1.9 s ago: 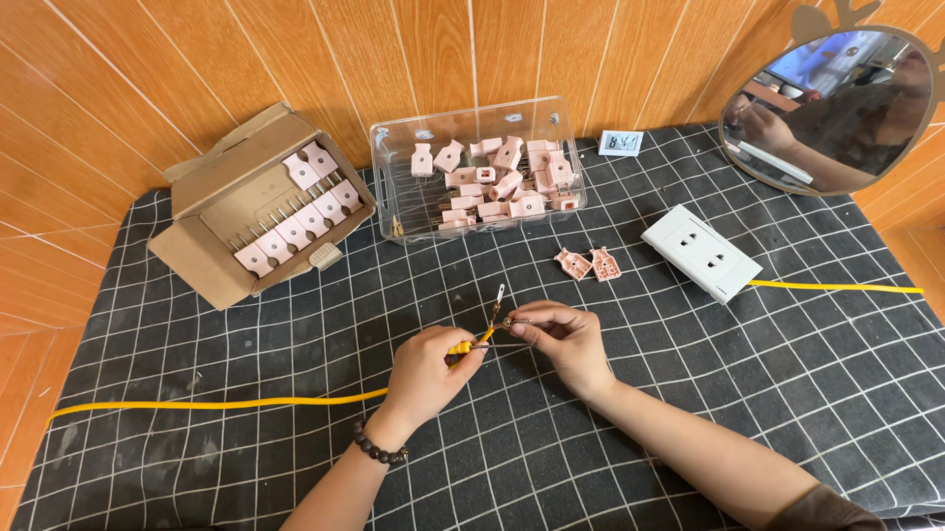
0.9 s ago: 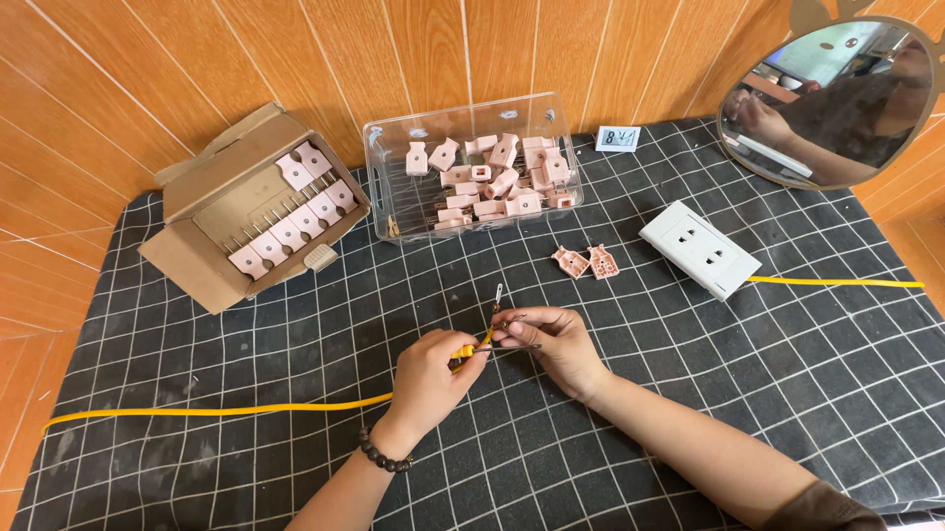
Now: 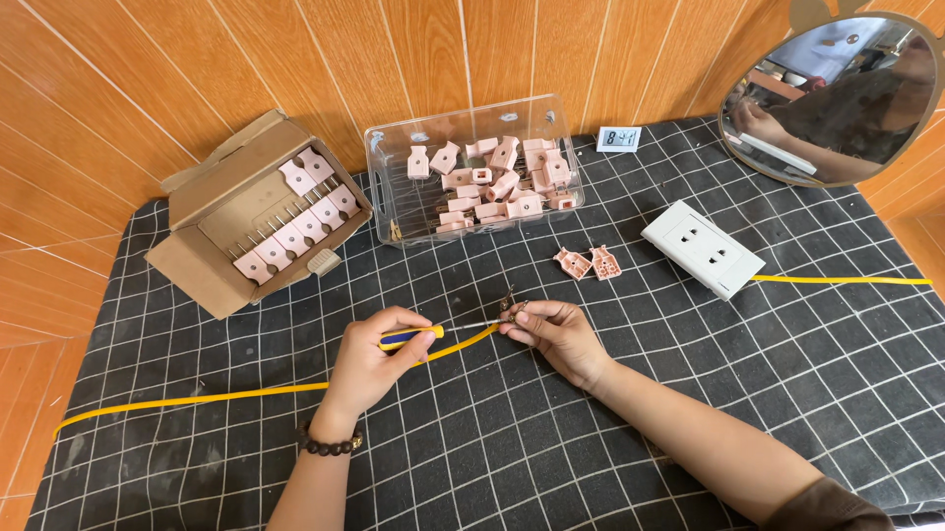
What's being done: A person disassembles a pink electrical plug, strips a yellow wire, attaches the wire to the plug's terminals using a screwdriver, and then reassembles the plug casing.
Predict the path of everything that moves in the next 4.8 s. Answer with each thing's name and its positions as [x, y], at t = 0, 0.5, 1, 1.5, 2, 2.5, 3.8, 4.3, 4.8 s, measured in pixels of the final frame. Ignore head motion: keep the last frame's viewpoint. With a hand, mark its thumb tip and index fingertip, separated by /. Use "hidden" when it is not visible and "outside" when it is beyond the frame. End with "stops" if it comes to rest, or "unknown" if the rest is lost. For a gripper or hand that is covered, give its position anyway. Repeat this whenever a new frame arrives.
yellow and blue screwdriver: [431, 332] [430, 331] [430, 332] [432, 326] [435, 330] [442, 331] [441, 337] [413, 309] [409, 313]
left hand: [431, 337]/[433, 327] [427, 325]/[428, 337] [426, 322]/[428, 338] [430, 331]/[437, 326] [428, 324]/[433, 318] [435, 331]/[444, 322] [442, 342]/[450, 330] [415, 321]/[417, 304] [456, 348]/[459, 336]

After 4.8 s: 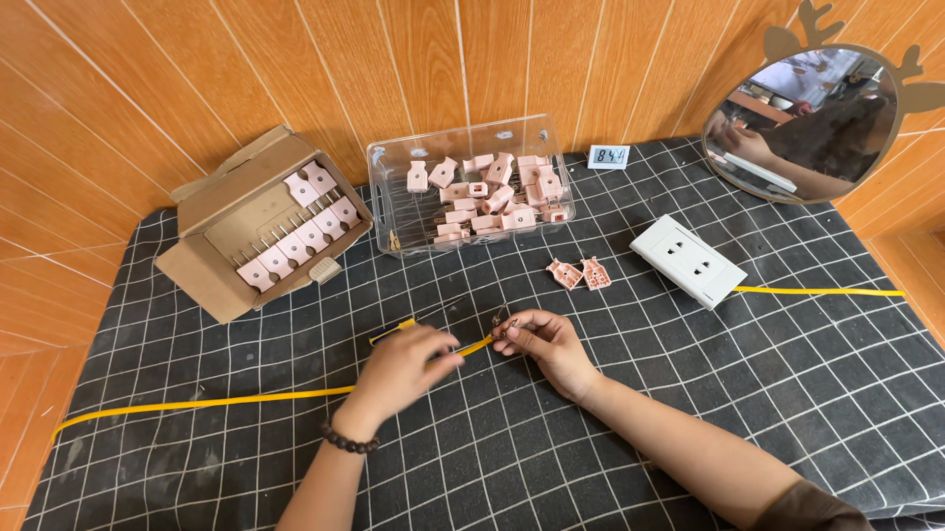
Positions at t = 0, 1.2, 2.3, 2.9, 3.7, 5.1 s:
yellow electrical cable: [283, 395] [288, 400] [289, 397] [292, 401] [292, 414] [290, 411]
pink plug casing base half: [595, 273] [598, 270] hidden [553, 289] [527, 308] [514, 329]
metal plug prong terminal: [505, 326] [509, 314] [509, 308] [523, 320] hidden [526, 330]
left hand: [451, 358]/[454, 347] [477, 354]/[483, 337] [477, 351]/[485, 335] [482, 360]/[495, 332] [468, 361]/[495, 329] [494, 361]/[488, 348]
right hand: [507, 327]/[501, 325] [587, 288]/[597, 261] [547, 297]/[523, 280] [541, 297]/[539, 284] [522, 325]/[504, 297] [511, 333]/[494, 347]

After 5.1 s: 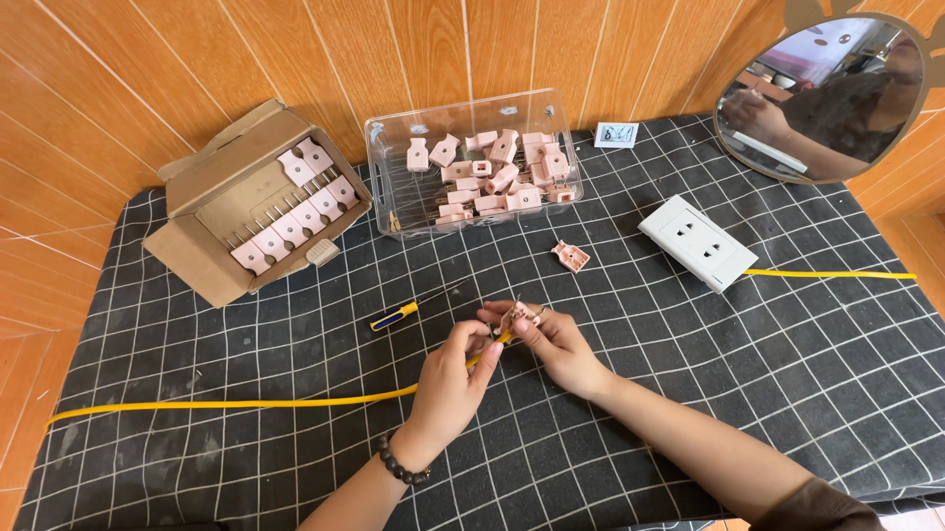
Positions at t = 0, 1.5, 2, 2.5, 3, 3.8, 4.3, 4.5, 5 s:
yellow electrical cable: [289, 403] [290, 410] [290, 417] [289, 433] [291, 407] stops
pink plug casing base half: [520, 317] [509, 353] [507, 354] [505, 359] [509, 332] [515, 323] hidden hidden hidden
pink plug casing cover half: [570, 255] [570, 255] [570, 255] [570, 255] [570, 255] [570, 255] [558, 269] [554, 275] [542, 289]
left hand: [498, 349]/[492, 335] [496, 351]/[503, 336] [494, 349]/[507, 332] [495, 357]/[505, 339] [499, 352]/[498, 309] [497, 344]/[494, 308] [605, 265]/[606, 256] [586, 257]/[586, 251] [548, 293]/[556, 271]
right hand: [516, 321]/[499, 335] [495, 365]/[488, 349] [495, 364]/[502, 368] [488, 367]/[501, 385] [503, 321]/[496, 344] [498, 317]/[492, 333] [504, 331]/[502, 337] [500, 330]/[498, 323] [497, 326]/[491, 337]

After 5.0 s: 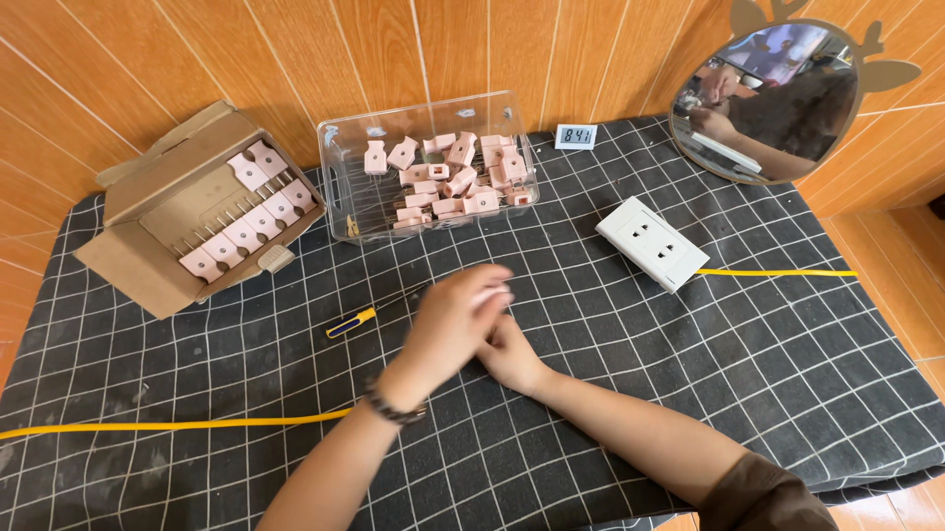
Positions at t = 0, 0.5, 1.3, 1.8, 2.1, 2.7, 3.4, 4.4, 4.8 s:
yellow electrical cable: [244, 422] [242, 422] [238, 422] [234, 424] [234, 426] [237, 421] [236, 453] stops
pink plug casing base half: hidden [466, 325] [469, 326] [465, 345] [465, 348] [471, 342] [444, 385] [439, 351] [443, 360]
pink plug casing cover half: [489, 295] [387, 344] [438, 331] [457, 342] [461, 345] [471, 337] [442, 379] [438, 349] [443, 359]
small metal screw: [476, 326] [476, 326] [476, 326] [476, 326] [476, 326] [476, 326] [476, 326] [451, 343] [439, 347]
left hand: [500, 297]/[507, 275] [373, 346]/[397, 343] [438, 357]/[444, 324] [454, 367]/[464, 349] [455, 368]/[461, 353] [460, 362]/[471, 342] [466, 387]/[428, 390] [440, 326]/[433, 366] [441, 325]/[440, 366]
right hand: [457, 330]/[452, 341] [454, 324]/[442, 333] [453, 326]/[444, 332] [460, 341]/[456, 346] [462, 346]/[456, 348] [455, 354]/[456, 338] [451, 407]/[440, 320] [456, 343]/[460, 336] [441, 350]/[449, 343]

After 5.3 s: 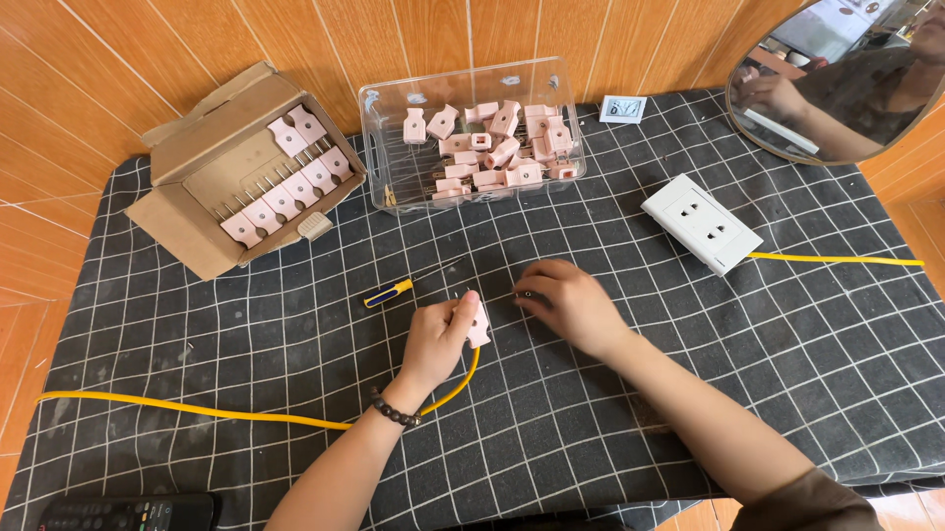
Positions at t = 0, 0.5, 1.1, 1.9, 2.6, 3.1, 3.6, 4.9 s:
yellow and blue screwdriver: [402, 286] [402, 286] [402, 286] [402, 286] [405, 285] [464, 289] [478, 303] [474, 301]
yellow electrical cable: [281, 417] [283, 418] [286, 419] [285, 417] [291, 379] stops
pink plug casing base half: [477, 326] [482, 333] [484, 341] [493, 339] [542, 259] [543, 255] [542, 257] [536, 264]
pink plug casing cover half: [477, 324] [482, 332] [484, 340] [493, 336] [540, 259] [541, 255] [540, 257] [530, 265]
small metal screw: [477, 324] [482, 332] [483, 341] [515, 296] [540, 262] [540, 259] [539, 263] hidden
left hand: [474, 295]/[473, 339] [482, 305]/[477, 348] [482, 306]/[477, 353] [492, 314]/[478, 359] [400, 300]/[402, 272] [466, 303]/[467, 283] [480, 312]/[480, 297] [472, 311]/[473, 288]
right hand: [518, 303]/[518, 293] [526, 298]/[525, 295] [493, 329]/[481, 332] [478, 356]/[489, 344] [532, 271]/[539, 269] [532, 265]/[542, 265] [534, 272]/[554, 266] [523, 279]/[545, 276]

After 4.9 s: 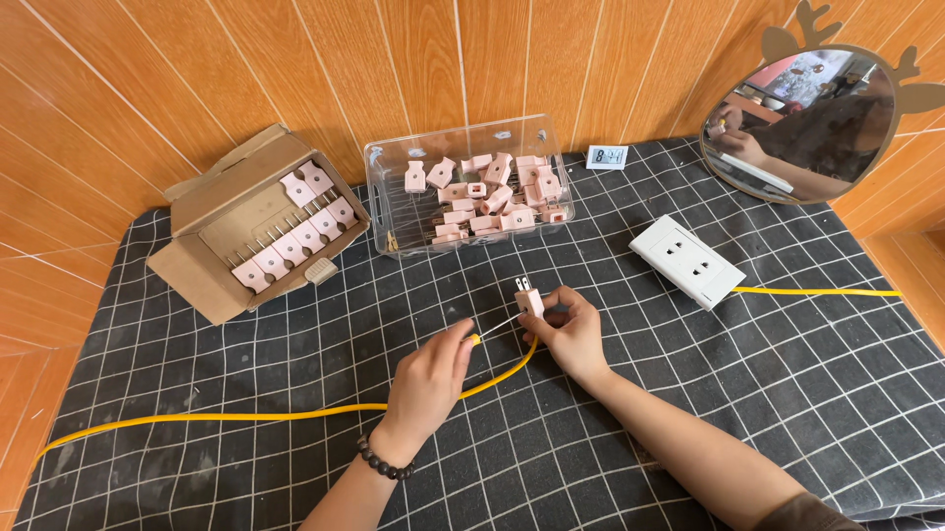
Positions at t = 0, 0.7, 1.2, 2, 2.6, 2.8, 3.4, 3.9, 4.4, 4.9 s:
right hand: [521, 317]/[543, 314] [519, 318]/[539, 314] [520, 314]/[540, 314] [521, 314]/[540, 313] [521, 314]/[539, 313] [521, 314]/[539, 312] [521, 312]/[539, 312] [523, 312]/[533, 307] [525, 304]/[532, 295] [525, 300]/[531, 283]

